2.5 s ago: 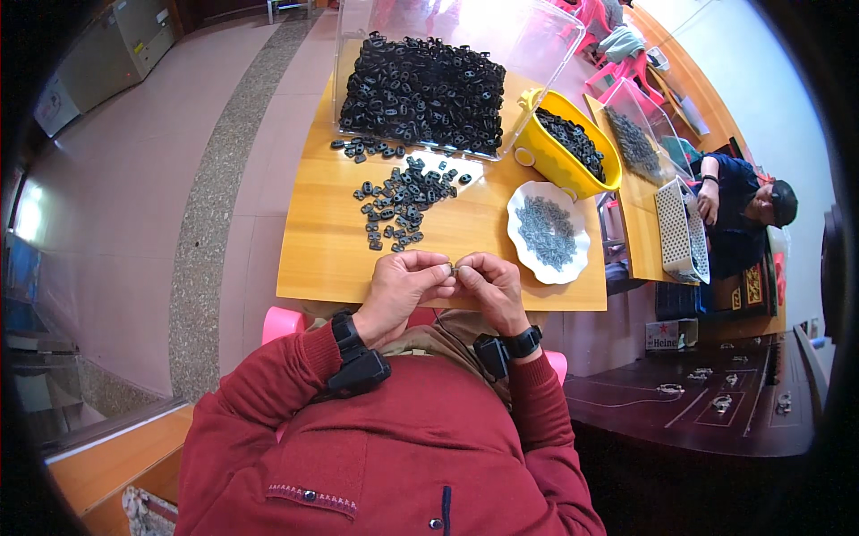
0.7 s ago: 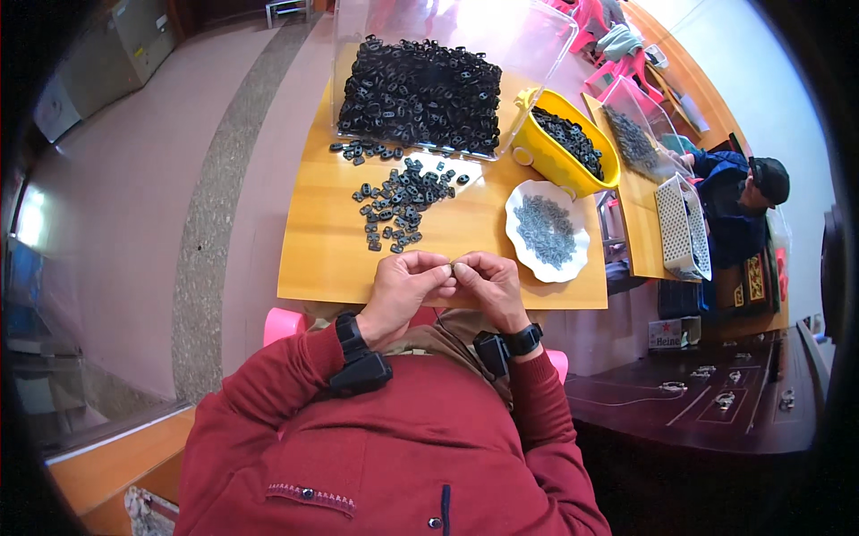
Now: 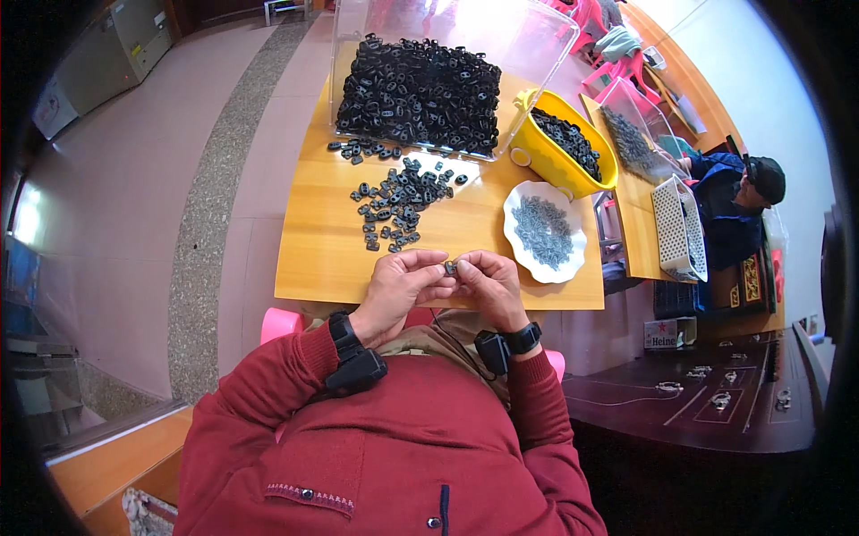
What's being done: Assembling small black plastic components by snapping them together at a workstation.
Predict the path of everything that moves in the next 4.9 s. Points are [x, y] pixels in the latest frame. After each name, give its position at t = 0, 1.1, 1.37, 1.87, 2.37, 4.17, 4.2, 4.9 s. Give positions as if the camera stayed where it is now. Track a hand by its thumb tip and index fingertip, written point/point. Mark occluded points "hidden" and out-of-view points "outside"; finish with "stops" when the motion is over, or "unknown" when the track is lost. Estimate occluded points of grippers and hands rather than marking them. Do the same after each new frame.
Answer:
small flat black plastic piece: [450, 269] [449, 265] [441, 260] [440, 258] hidden [436, 258] stops
black oval plastic buckle: hidden hidden hidden [428, 137] [417, 145] [458, 258] stops
right hand: [464, 263]/[456, 268] [462, 263]/[455, 263] [461, 207]/[457, 207] [423, 145]/[422, 125] [422, 142]/[423, 132] [460, 268]/[455, 248] [460, 268]/[456, 248] [463, 260]/[454, 254]

